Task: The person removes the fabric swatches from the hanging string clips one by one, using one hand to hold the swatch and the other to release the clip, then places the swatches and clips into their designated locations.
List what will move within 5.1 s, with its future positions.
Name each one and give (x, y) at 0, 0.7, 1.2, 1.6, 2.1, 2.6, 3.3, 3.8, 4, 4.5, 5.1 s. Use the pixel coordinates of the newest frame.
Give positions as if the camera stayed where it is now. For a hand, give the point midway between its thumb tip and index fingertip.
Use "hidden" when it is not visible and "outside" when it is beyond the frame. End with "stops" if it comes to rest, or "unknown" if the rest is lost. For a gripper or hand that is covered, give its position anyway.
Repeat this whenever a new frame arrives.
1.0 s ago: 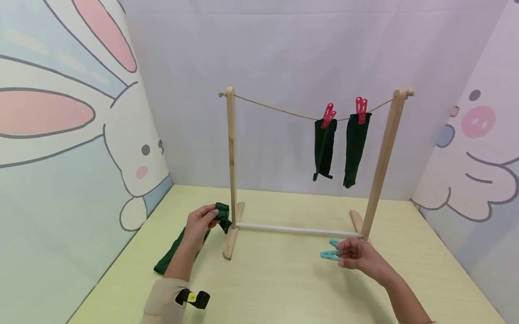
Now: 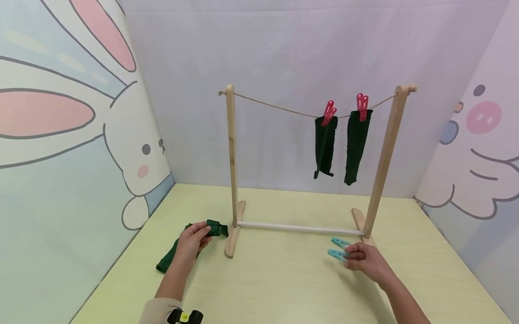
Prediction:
dark green fabric swatch: (216, 229) (209, 246) (213, 248) (207, 252) (205, 251) (210, 250) (208, 257) (206, 261) stops
light blue clothespin: (338, 256) (349, 264) (347, 267) stops
left hand: (207, 228) (201, 257) (204, 259) (196, 274) (190, 277) (202, 275) (188, 284) (196, 268) (202, 258) (220, 246) (237, 230)
right hand: (348, 263) (362, 272) (360, 275) (359, 273) (356, 272) (357, 268) (360, 262) (368, 246) (368, 240) (369, 221) (367, 195)

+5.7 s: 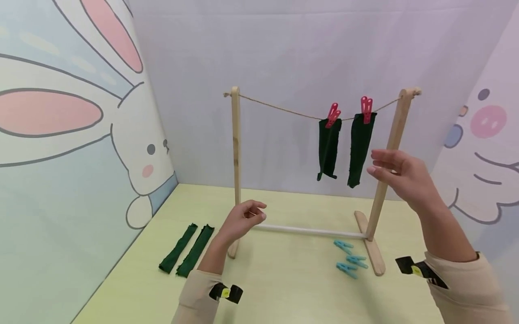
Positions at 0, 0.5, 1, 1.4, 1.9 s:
left hand: (265, 214) (283, 199) (298, 182) (308, 176) (320, 168)
right hand: (374, 161) (379, 137) (367, 117) (355, 107) (344, 105)

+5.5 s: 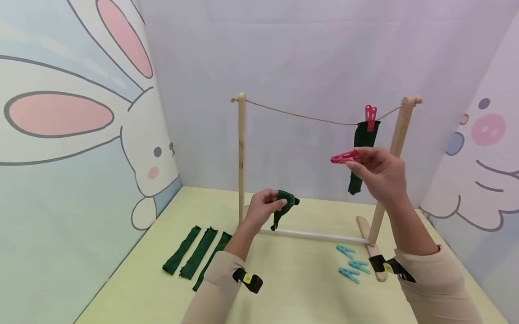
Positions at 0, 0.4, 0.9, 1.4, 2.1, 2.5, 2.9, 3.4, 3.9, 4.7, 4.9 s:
dark green fabric swatch: (285, 204) (280, 212) (275, 216) (270, 220) (261, 238) (257, 240) (254, 245) (255, 252) (250, 257) (251, 262) (250, 263)
red clothespin: (345, 157) (345, 191) (351, 208) (346, 218) (345, 224) (344, 227) (347, 230) (354, 240) (361, 251) (374, 275) (376, 280)
left hand: (285, 201) (280, 211) (273, 217) (269, 224) (258, 244) (251, 247) (247, 258) (248, 268) (236, 282) (235, 287) (234, 286)
right hand: (355, 157) (358, 192) (362, 209) (357, 220) (356, 225) (356, 229) (357, 234) (364, 242) (373, 259) (389, 285) (390, 288)

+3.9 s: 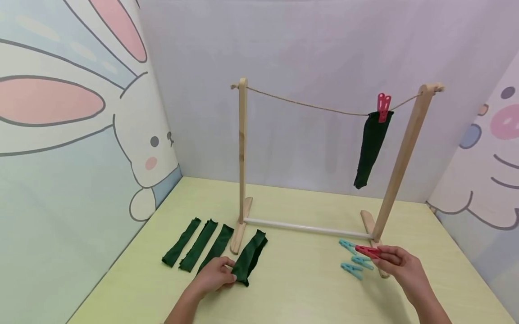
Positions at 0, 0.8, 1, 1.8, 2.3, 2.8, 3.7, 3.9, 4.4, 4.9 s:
dark green fabric swatch: (250, 257) (250, 263) (250, 263) (250, 269) stops
red clothespin: (368, 252) (381, 277) (383, 282) (391, 291) stops
left hand: (236, 278) (235, 284) (233, 283) (240, 269) (254, 253) (268, 240) (301, 222) (308, 219) (324, 208) (343, 193)
right hand: (378, 258) (394, 284) (395, 287) unknown

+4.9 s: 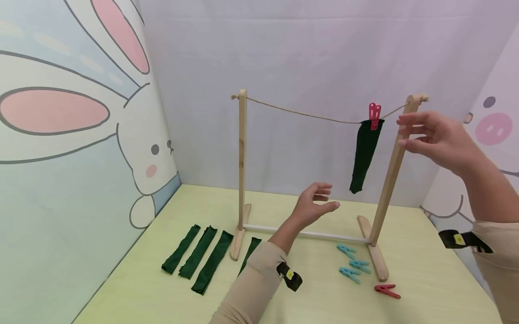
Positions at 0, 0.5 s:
left hand: (339, 196) (353, 193)
right hand: (406, 131) (402, 111)

